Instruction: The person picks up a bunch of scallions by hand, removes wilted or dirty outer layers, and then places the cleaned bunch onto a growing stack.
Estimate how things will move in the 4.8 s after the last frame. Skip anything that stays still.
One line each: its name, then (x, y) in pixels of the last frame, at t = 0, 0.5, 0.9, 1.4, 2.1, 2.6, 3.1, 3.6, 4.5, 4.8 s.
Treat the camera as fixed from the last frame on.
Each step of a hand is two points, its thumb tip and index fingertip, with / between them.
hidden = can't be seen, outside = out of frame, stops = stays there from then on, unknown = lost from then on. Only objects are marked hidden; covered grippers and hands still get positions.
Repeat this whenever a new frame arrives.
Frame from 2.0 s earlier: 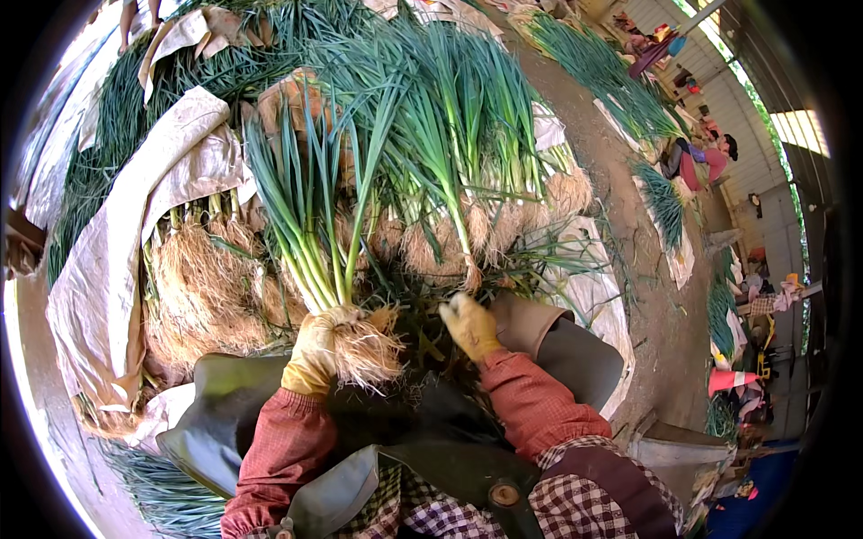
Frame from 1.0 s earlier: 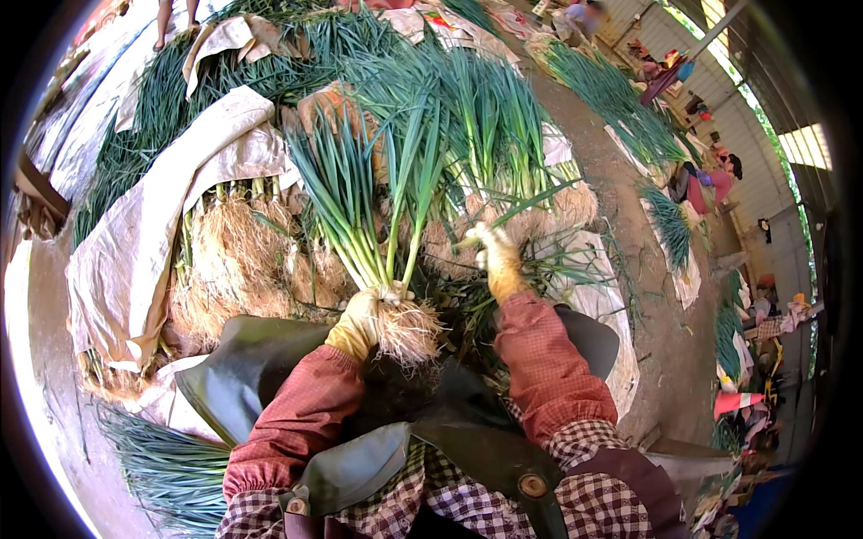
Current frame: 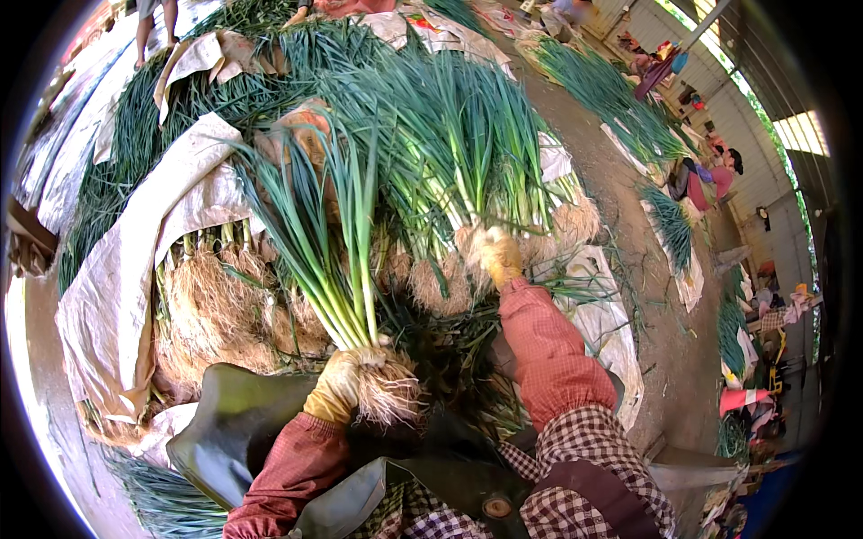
large bunch of scallions: (337, 276) (322, 287) (334, 295) (337, 294) (343, 295) (366, 297) (346, 299) (349, 290) (352, 299) (341, 296)
left hand: (380, 359)/(385, 341) (373, 353)/(381, 332) (378, 359)/(379, 348) (383, 356)/(390, 336) (379, 359)/(385, 348) (409, 400)/(418, 377) (397, 375)/(404, 357) (391, 379)/(395, 355) (384, 365)/(387, 360) (375, 360)/(378, 357)
right hand: (479, 235)/(483, 241) (405, 309)/(397, 312) (383, 340)/(396, 344) (506, 266)/(501, 270) (407, 377)/(404, 366) (453, 146)/(486, 124) (437, 304)/(435, 306) (440, 268)/(457, 263) (400, 291)/(410, 291) (362, 302)/(365, 302)

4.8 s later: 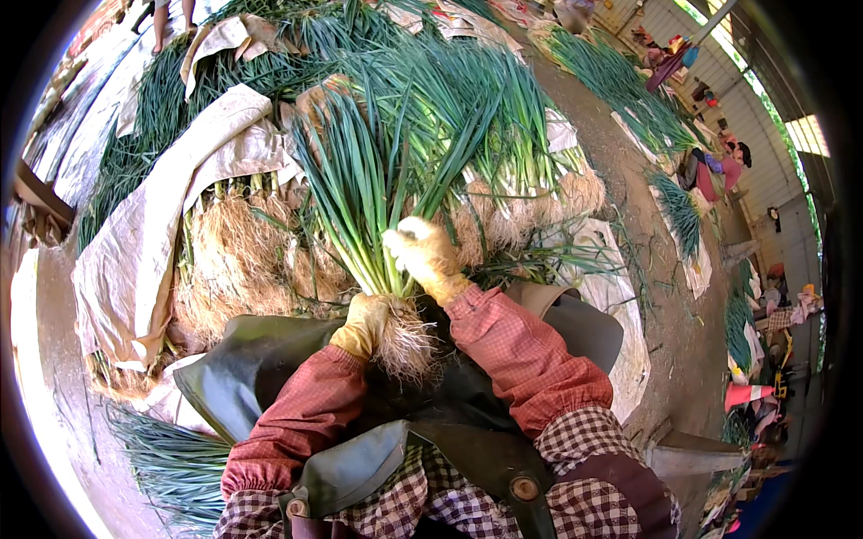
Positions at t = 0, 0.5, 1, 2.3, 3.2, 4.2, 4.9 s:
large bunch of scallions: (371, 236) (374, 237) (382, 240) (417, 229) (466, 190) (467, 203) hidden
left hand: (398, 299)/(402, 297) (396, 297)/(403, 294) (407, 305)/(412, 301) (406, 337)/(417, 340) (376, 326)/(380, 331) (377, 285)/(367, 242) unknown
right hand: (393, 233)/(395, 236) (428, 250)/(408, 264) (438, 270)/(438, 270) (457, 179)/(383, 186) (483, 160)/(487, 161) (502, 185)/(471, 176) (511, 208)/(502, 207)

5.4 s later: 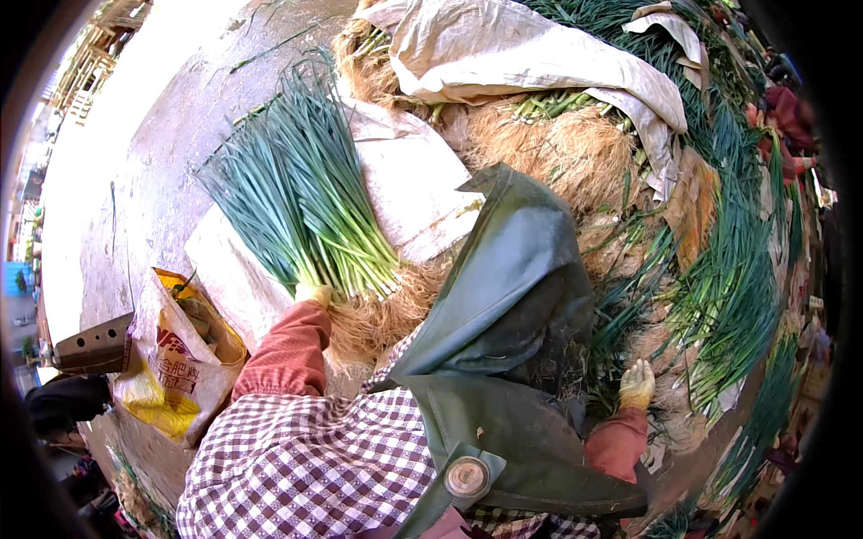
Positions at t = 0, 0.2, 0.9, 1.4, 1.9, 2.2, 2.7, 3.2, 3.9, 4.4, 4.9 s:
small bunch of scallions: hidden hidden hidden hidden (686, 300) (679, 289) (679, 291) (680, 279) (664, 292) (660, 297) (660, 299)
left hand: (327, 290)/(311, 293) (320, 293)/(316, 299) (695, 236)/(703, 234) (677, 317)/(673, 317) (645, 331)/(645, 327) (629, 324)/(627, 319) (628, 331)/(626, 328) (635, 306)/(631, 313) (624, 321)/(620, 328) (625, 320)/(618, 326) (617, 327)/(612, 331)
right hand: (651, 367)/(646, 360) (595, 315)/(598, 304) (616, 439)/(614, 443) (683, 347)/(684, 343) (653, 330)/(650, 322) (692, 340)/(705, 349) (655, 307)/(652, 313) (700, 474)/(701, 463) (632, 317)/(628, 323) (684, 342)/(679, 341) (627, 327)/(622, 325)

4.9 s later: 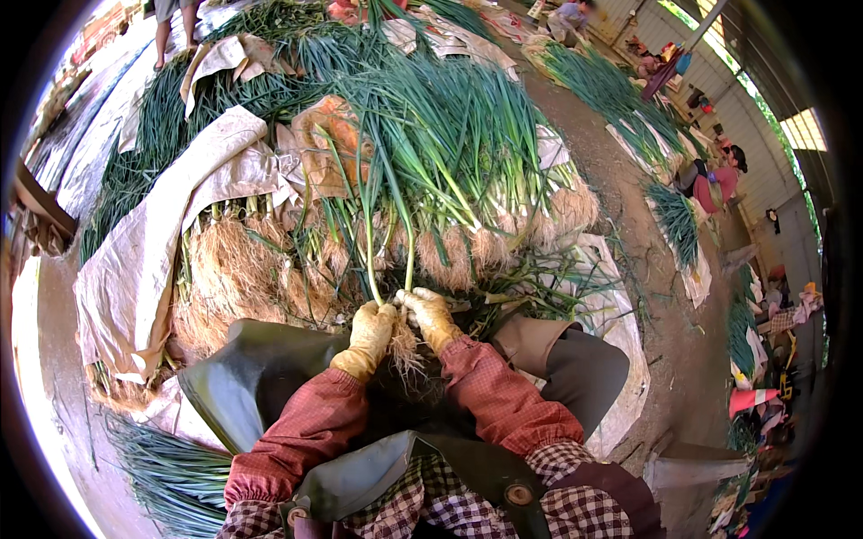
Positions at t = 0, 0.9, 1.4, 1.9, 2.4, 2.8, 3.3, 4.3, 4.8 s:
small bunch of scallions: (387, 243) (366, 239) (388, 241) (374, 246) (378, 244) (372, 249) (367, 248) (362, 220) (356, 246)
left hand: (391, 306)/(394, 311) (386, 305)/(384, 298) (404, 305)/(409, 302) (379, 292)/(387, 302) (397, 311)/(391, 312) (394, 316)/(393, 310) (387, 313)/(385, 313) (383, 307)/(381, 302) (385, 295)/(381, 294)
right hand: (400, 290)/(397, 294) (388, 313)/(385, 303) (461, 256)/(466, 255) (387, 327)/(390, 322) (469, 271)/(480, 268) (386, 285)/(387, 290) (399, 335)/(399, 332) (504, 218)/(517, 211) (400, 299)/(399, 300)

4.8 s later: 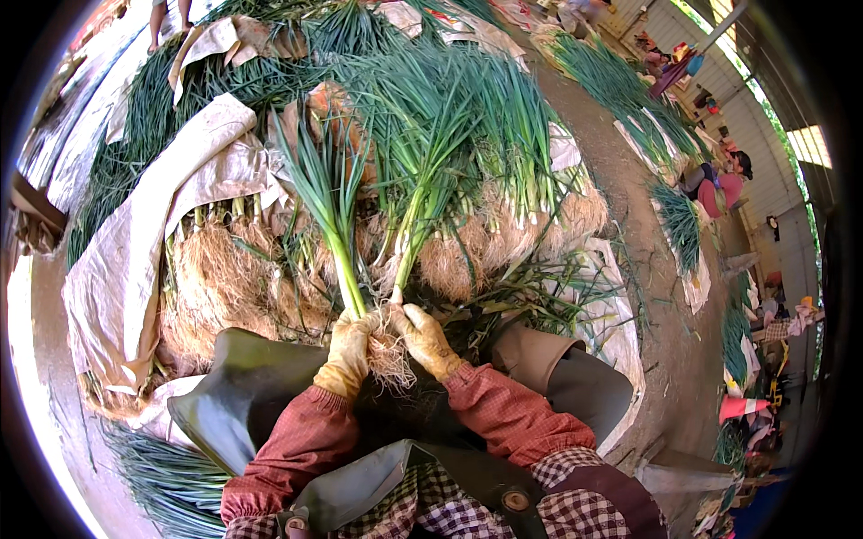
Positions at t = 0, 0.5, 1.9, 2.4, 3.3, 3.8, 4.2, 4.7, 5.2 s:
small bunch of scallions: (348, 256) (364, 257) (368, 274) (399, 306) (360, 278) (327, 260) (346, 264) (344, 267) (355, 261)
left hand: (380, 312)/(376, 310) (394, 320)/(394, 316) (373, 341)/(386, 342) (385, 423)/(402, 412) (378, 354)/(390, 351) (365, 324)/(364, 320) (393, 328)/(395, 330) (383, 328)/(374, 314) (390, 331)/(385, 313)
right hand: (396, 313)/(395, 313) (407, 271)/(407, 277) (399, 349)/(386, 342) (456, 276)/(415, 279) (399, 297)/(379, 309) (374, 285)/(374, 288) (386, 287)/(390, 295) (465, 286)/(458, 283) (381, 295)/(385, 285)

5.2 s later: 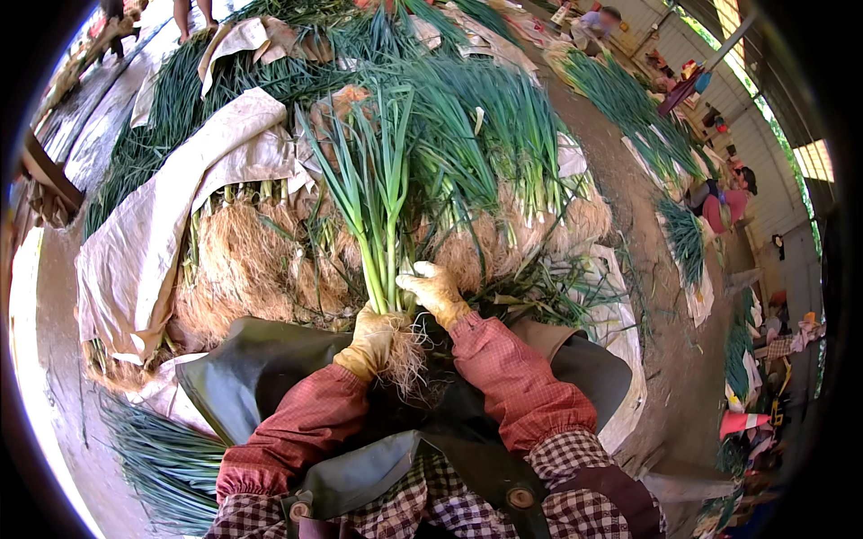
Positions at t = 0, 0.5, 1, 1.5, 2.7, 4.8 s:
small bunch of scallions: (378, 243) (400, 253) (386, 262) (388, 258) (395, 249) (361, 235)
left hand: (406, 310)/(402, 293) (427, 332)/(434, 331) (416, 326)/(421, 327) (415, 330)/(417, 327) (423, 353)/(434, 345) (403, 299)/(411, 294)
right hand: (400, 275)/(403, 269) (422, 223)/(418, 212) (552, 203)/(547, 205) (418, 311)/(417, 311) (420, 194)/(417, 194) (480, 354)/(484, 346)

